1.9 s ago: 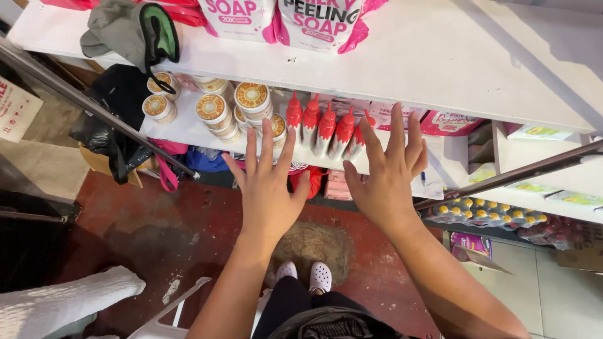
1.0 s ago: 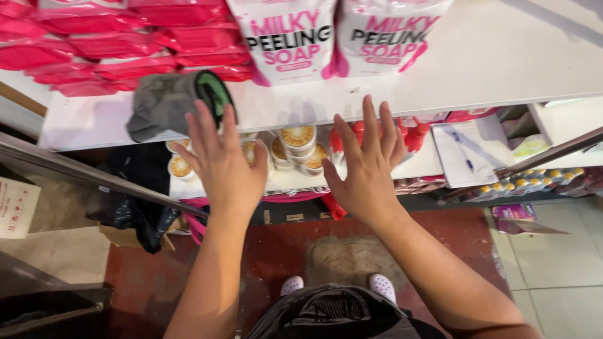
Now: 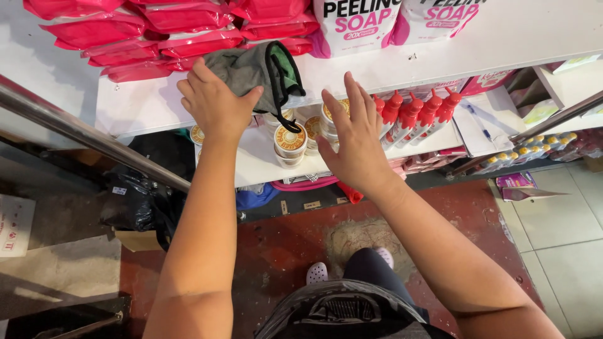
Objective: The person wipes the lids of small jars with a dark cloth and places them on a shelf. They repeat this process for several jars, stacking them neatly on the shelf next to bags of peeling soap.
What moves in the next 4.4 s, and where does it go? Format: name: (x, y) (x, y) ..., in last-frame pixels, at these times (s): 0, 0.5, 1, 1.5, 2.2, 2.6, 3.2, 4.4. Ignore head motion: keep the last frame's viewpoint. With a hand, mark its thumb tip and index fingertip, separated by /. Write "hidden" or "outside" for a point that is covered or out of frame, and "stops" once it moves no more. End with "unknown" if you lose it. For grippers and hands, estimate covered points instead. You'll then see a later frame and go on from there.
gray and green cloth with black trim: (253, 77) (260, 72) (307, 63) (322, 87) (305, 124) (316, 107) (313, 117) (304, 155)
left hand: (258, 90)/(200, 60) (249, 85)/(229, 68) (295, 74)/(282, 61) (237, 99)/(233, 82) (185, 128)/(180, 114) (206, 128)/(203, 114) (241, 140)/(243, 125) (280, 156)/(274, 130)
right hand: (322, 140)/(324, 92) (307, 126)/(304, 78) (306, 115)/(318, 46) (328, 99)/(341, 75) (315, 136)/(327, 116) (325, 118)/(334, 96) (332, 133)/(326, 116) (318, 160)/(318, 140)

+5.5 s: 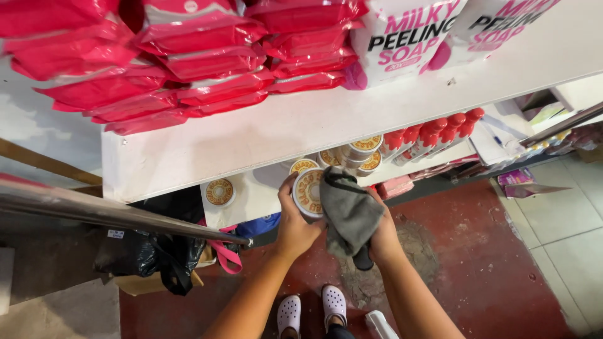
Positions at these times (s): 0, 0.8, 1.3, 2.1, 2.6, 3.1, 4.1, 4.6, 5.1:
gray and green cloth with black trim: (350, 215) (393, 230) (414, 212) (336, 210) (445, 177) (586, 152) outside outside outside
small jar with orange and white lid: (312, 193) (340, 215) (368, 237) (371, 197) (372, 178) (508, 195) outside outside outside
left hand: (331, 215)/(295, 177) (321, 178)/(343, 157) (388, 233)/(373, 157) (299, 144)/(317, 138) (373, 141)/(380, 133) (516, 154)/(513, 147) outside outside outside
right hand: (366, 200)/(355, 184) (362, 266)/(396, 209) (405, 222)/(416, 184) (313, 231)/(339, 197) (430, 170)/(452, 147) (571, 150)/(534, 130) outside outside outside

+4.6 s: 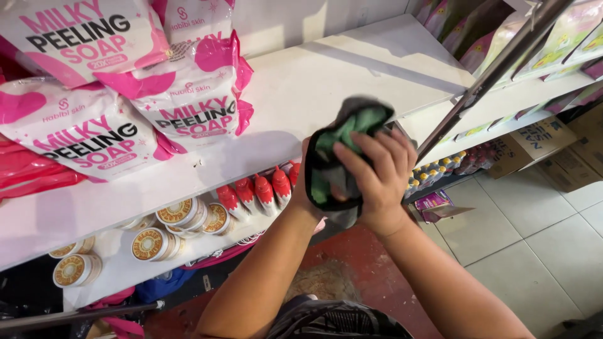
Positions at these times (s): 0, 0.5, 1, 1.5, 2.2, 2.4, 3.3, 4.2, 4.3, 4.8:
gray and green cloth with black trim: (344, 160) (358, 136) (349, 142) (388, 117) (413, 89) (411, 96) (386, 110) (401, 107) (395, 106) (386, 136)
small jar with orange and white lid: (335, 145) (322, 135) (312, 92) (355, 104) (378, 106) (364, 114) (341, 117) (349, 105) (358, 123) (351, 106)
left hand: (313, 136)/(348, 132) (287, 110)/(320, 114) (340, 118)/(277, 69) (341, 104)/(331, 97) (364, 96)/(363, 91) (348, 101)/(346, 98) (312, 102)/(327, 93) (334, 98)/(324, 100) (353, 107)/(347, 104) (333, 102)/(318, 102)
right hand: (336, 176)/(339, 149) (343, 132)/(348, 102) (363, 108)/(339, 111) (384, 87)/(368, 88) (407, 76)/(393, 61) (398, 94)/(385, 76) (386, 111)/(375, 92) (393, 117)/(397, 87) (392, 107)/(390, 73) (393, 105)/(361, 110)

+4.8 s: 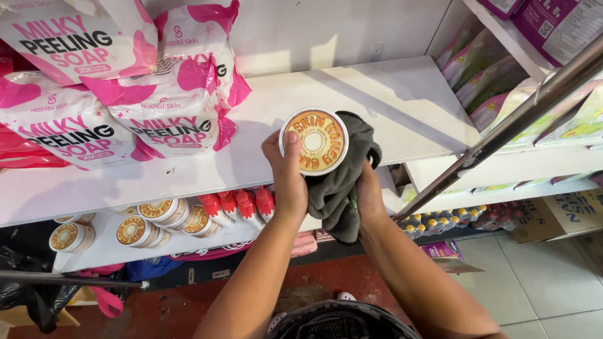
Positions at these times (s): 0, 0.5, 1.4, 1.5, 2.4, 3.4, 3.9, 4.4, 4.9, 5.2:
gray and green cloth with black trim: (343, 179) (334, 190) (298, 123) (302, 129) (290, 120) (371, 120) stops
small jar with orange and white lid: (314, 142) (311, 140) (248, 151) (255, 147) (377, 127) (342, 114) (282, 118) (275, 103) stops
left hand: (290, 137)/(287, 132) (292, 145)/(276, 129) (199, 146)/(222, 124) (210, 141)/(232, 127) (324, 132)/(298, 110) (347, 145)/(322, 95) (296, 144)/(264, 107) (277, 135)/(250, 107) (284, 134)/(252, 102) (277, 136)/(256, 112)
right hand: (360, 149)/(332, 146) (343, 149)/(321, 151) (279, 142)/(300, 109) (287, 137)/(298, 113) (367, 160)/(395, 108) (333, 142)/(363, 94) (291, 141)/(302, 102) (283, 129)/(299, 97) (300, 125)/(307, 104) (282, 132)/(304, 97)

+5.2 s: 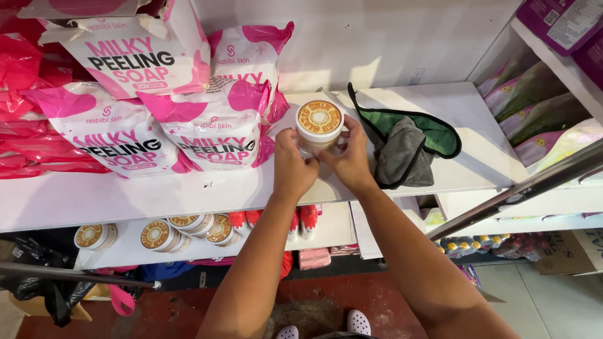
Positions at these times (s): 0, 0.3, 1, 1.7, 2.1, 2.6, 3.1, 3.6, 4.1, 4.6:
small jar with orange and white lid: (318, 124) (322, 127) (324, 132) (328, 137) (323, 133) (314, 128) (307, 100) (310, 89) (302, 93) (302, 93)
left hand: (313, 156)/(295, 131) (308, 153)/(298, 129) (313, 159)/(294, 127) (316, 165)/(304, 131) (316, 163)/(298, 133) (307, 162)/(291, 133) (307, 149)/(288, 111) (311, 139)/(290, 100) (303, 159)/(299, 129) (245, 208)/(239, 178)
right hand: (319, 153)/(344, 120) (309, 153)/(347, 118) (325, 151)/(354, 115) (341, 151)/(354, 121) (344, 146)/(357, 126) (323, 152)/(338, 140) (319, 146)/(328, 110) (321, 136)/(332, 100) (311, 152)/(328, 117) (262, 205)/(279, 167)

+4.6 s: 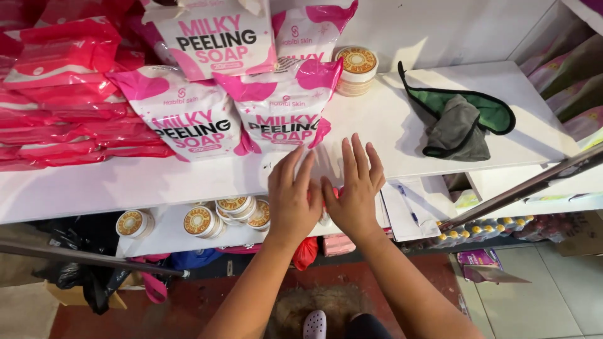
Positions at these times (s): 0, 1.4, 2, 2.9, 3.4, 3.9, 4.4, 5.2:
small jar with orange and white lid: (236, 206) (236, 206) (236, 206) (232, 183) (231, 194) (253, 228) (350, 222) (387, 159)
left hand: (312, 183)/(311, 152) (273, 243)/(249, 214) (213, 236)/(191, 211) (234, 190)/(212, 171) (230, 207)/(208, 186) (245, 248)/(223, 220) (347, 246)/(318, 211) (386, 187)/(361, 149)
right hand: (324, 181)/(347, 141) (285, 241)/(288, 206) (229, 240)/(227, 214) (237, 201)/(243, 171) (229, 210)/(240, 183) (246, 249)/(261, 220) (342, 247)/(362, 211) (375, 186)/(397, 149)

